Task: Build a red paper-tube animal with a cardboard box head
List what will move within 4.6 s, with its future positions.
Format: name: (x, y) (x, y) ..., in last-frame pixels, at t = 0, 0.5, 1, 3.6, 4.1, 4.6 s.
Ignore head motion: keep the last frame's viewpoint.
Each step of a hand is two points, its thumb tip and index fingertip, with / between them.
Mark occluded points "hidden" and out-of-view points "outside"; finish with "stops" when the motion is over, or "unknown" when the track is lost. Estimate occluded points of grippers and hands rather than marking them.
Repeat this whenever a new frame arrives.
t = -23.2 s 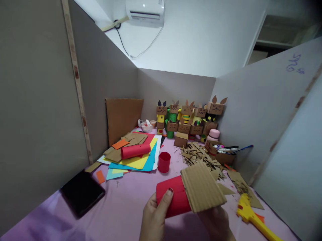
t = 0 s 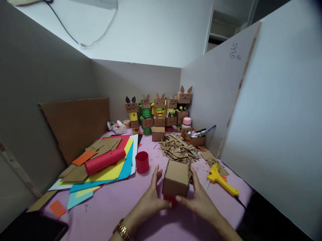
long red paper tube: (105, 161) (105, 161) (105, 161) (147, 187) (152, 185) (156, 185)
left hand: (172, 203)/(156, 166) (177, 202)/(161, 163) (179, 208)/(163, 166) (115, 182)/(123, 185) (130, 188)/(132, 183) (131, 187)/(136, 181)

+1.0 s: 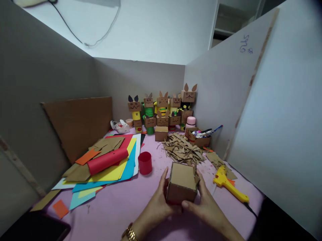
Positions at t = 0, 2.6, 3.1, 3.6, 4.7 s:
cardboard box head with red tube body: (182, 184) hidden hidden hidden (199, 186)
long red paper tube: (108, 161) (150, 189) (156, 188) (159, 188) (160, 191)
left hand: (184, 214)/(166, 167) (117, 184)/(125, 187) (132, 191)/(135, 185) (134, 190)/(139, 183) (131, 193)/(137, 190)

